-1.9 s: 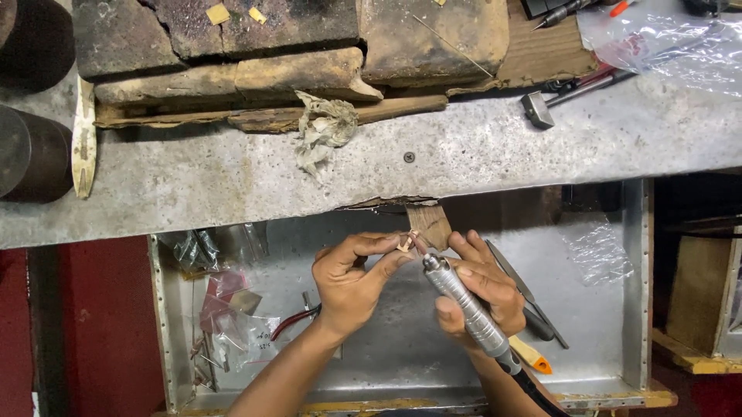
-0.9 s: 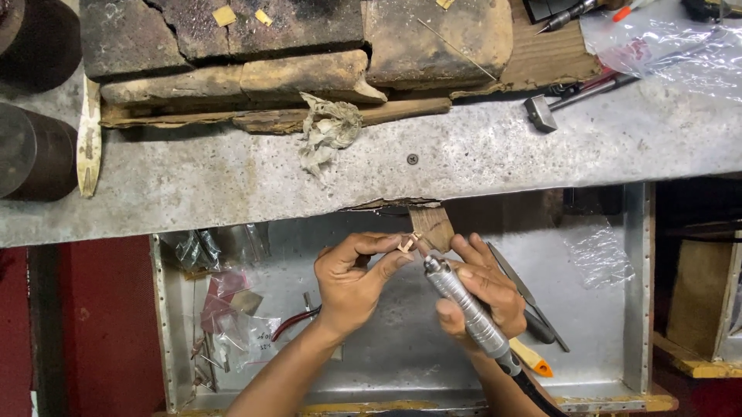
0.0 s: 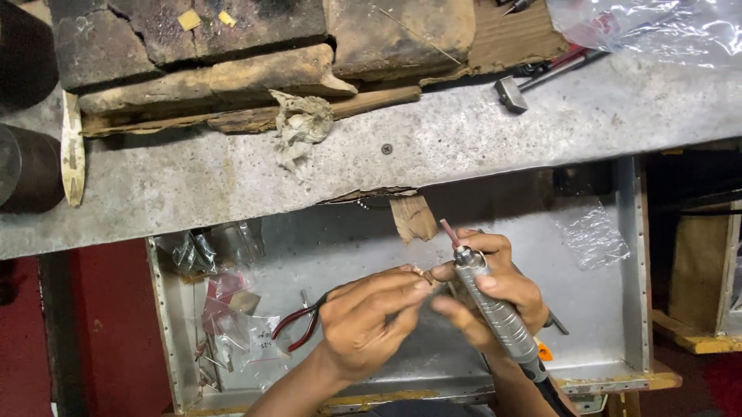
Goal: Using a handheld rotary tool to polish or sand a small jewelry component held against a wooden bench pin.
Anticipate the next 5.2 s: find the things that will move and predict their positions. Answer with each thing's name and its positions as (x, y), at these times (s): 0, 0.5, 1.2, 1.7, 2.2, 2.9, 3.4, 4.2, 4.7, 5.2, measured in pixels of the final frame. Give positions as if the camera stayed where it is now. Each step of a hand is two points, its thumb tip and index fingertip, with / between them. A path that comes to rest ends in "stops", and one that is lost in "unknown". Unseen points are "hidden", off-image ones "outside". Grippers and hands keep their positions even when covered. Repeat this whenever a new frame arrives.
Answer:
silver rotary tool handpiece: (496, 306) (496, 302) (448, 307) (450, 298) (448, 297) (445, 297) (438, 296) (449, 304) (443, 302) (448, 299)
small gold jewelry piece: (421, 275) (428, 276) (394, 238) (393, 238) (392, 238) (392, 235) (393, 236) (391, 229) stops
left hand: (424, 291)/(424, 285) (414, 294)/(403, 258) (385, 250)/(377, 245) (390, 252)/(377, 247) (391, 251)/(378, 247) (387, 247)/(376, 244) (386, 247)/(374, 246) (382, 236)/(372, 234) (384, 235)/(374, 235) (383, 232)/(380, 229)
right hand: (437, 303)/(479, 286) (438, 289)/(482, 274) (423, 309)/(440, 277) (429, 298)/(444, 270) (429, 298)/(443, 271) (423, 299)/(441, 270) (417, 303)/(437, 271) (435, 300)/(446, 277) (430, 302)/(442, 277) (435, 297)/(449, 273)

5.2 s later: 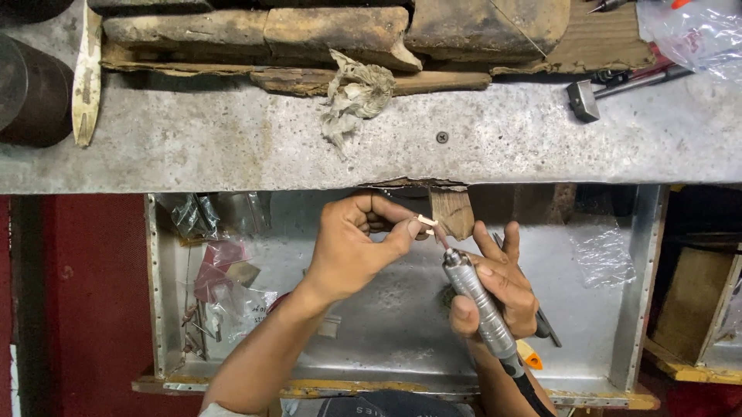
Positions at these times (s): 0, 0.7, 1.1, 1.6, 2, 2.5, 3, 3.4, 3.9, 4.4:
silver rotary tool handpiece: (479, 305) (482, 300) (478, 302) (478, 300) (473, 300) (482, 305) (518, 308) (514, 310) (497, 312) (483, 304)
small gold jewelry piece: (428, 224) (427, 223) (427, 223) (426, 224) (425, 225) (425, 229) (453, 280) (454, 277) (431, 235) (435, 235)
left hand: (416, 224)/(413, 221) (416, 222)/(414, 219) (416, 222)/(413, 219) (417, 223)/(413, 219) (417, 228)/(409, 227) (415, 236)/(403, 232) (448, 296)/(434, 284) (454, 299)/(443, 272) (434, 253)/(424, 243) (436, 254)/(428, 238)
right hand: (464, 301)/(482, 278) (468, 293)/(482, 272) (464, 299)/(478, 273) (464, 293)/(481, 272) (456, 297)/(473, 270) (460, 308)/(456, 291) (466, 285)/(508, 285) (467, 283)/(502, 285) (474, 308)/(492, 277) (462, 300)/(480, 269)

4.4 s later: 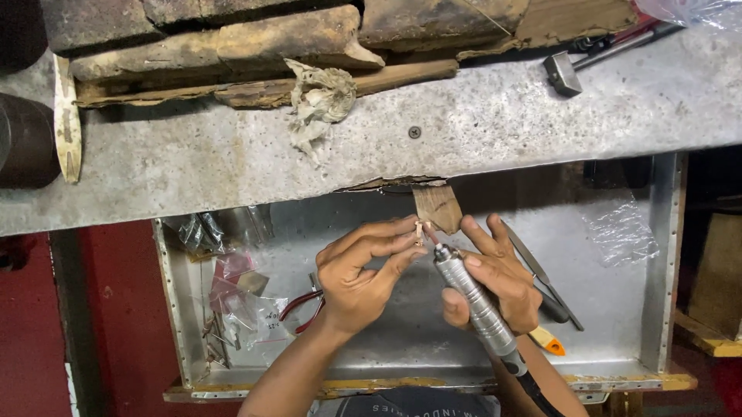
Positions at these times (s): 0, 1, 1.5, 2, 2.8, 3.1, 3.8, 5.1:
left hand: (423, 252)/(412, 237) (418, 252)/(409, 238) (414, 245)/(409, 238) (415, 250)/(407, 239) (410, 251)/(402, 237) (410, 244)/(405, 238) stops

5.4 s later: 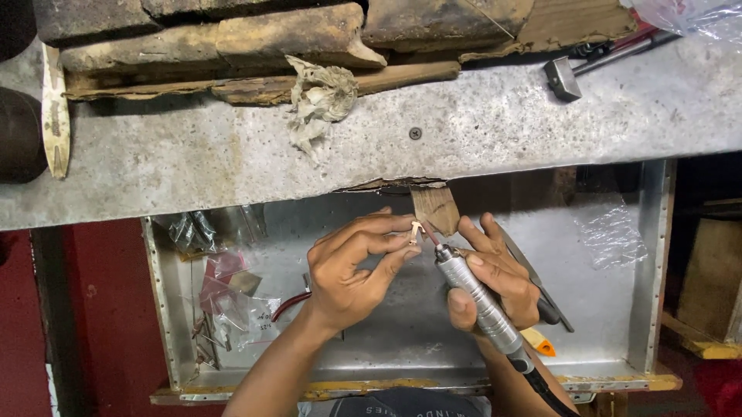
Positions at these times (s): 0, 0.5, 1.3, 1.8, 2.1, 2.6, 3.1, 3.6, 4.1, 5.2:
left hand: (415, 244)/(410, 241) (415, 245)/(410, 240) (414, 246)/(408, 242) (413, 251)/(406, 242) (414, 247)/(406, 243) (411, 247)/(406, 242) (414, 248)/(408, 244) (414, 248)/(409, 242) (400, 242)/(398, 233) (397, 245)/(398, 231)

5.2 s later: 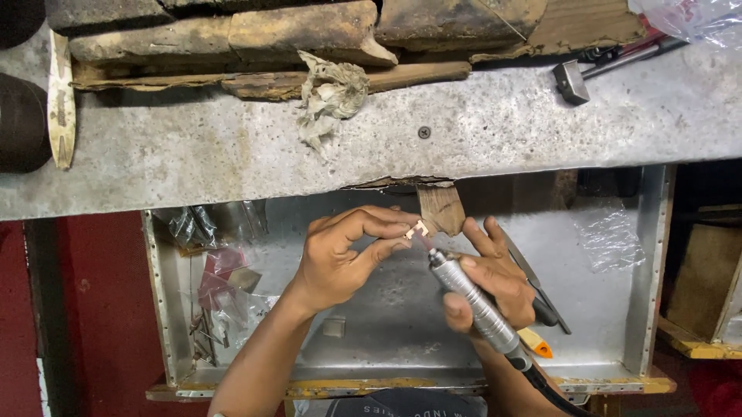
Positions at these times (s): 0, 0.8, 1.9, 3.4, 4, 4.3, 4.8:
silver rotary tool handpiece: (473, 301) (471, 302) (501, 304) (480, 300) stops
left hand: (402, 244)/(403, 230) (406, 245)/(406, 231) (433, 253)/(422, 246) (426, 256)/(417, 247) stops
right hand: (454, 299)/(465, 265) (450, 303)/(462, 267) (475, 295)/(494, 272) (451, 294)/(472, 270) stops

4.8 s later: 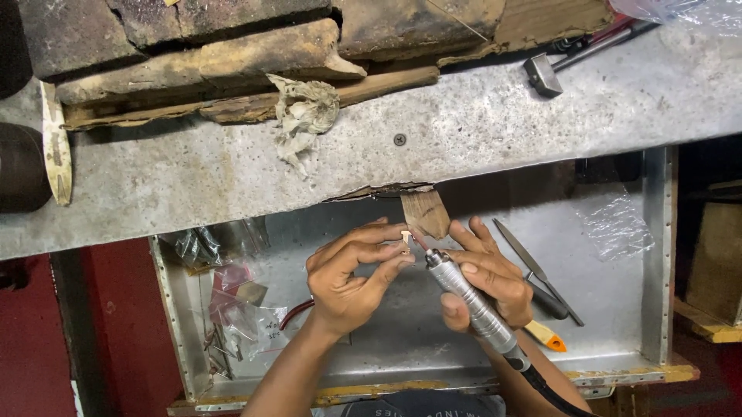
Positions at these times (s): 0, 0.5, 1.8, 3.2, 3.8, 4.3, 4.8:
silver rotary tool handpiece: (471, 301) (471, 301) (474, 303) (478, 301) (508, 324) (498, 309) (460, 309)
small gold jewelry piece: (406, 240) (407, 240) (405, 239) (405, 239) (436, 299) (420, 264) (411, 234)
left hand: (411, 256)/(401, 250) (410, 255)/(400, 249) (397, 256)/(393, 244) (399, 256)/(394, 242) (422, 299)/(424, 284) (412, 276)/(405, 263) (400, 245)/(396, 232)
right hand: (442, 296)/(463, 272) (442, 294)/(463, 271) (450, 308)/(460, 269) (458, 303)/(474, 270) (443, 315)/(491, 307) (479, 340)/(482, 288) (434, 311)/(448, 277)

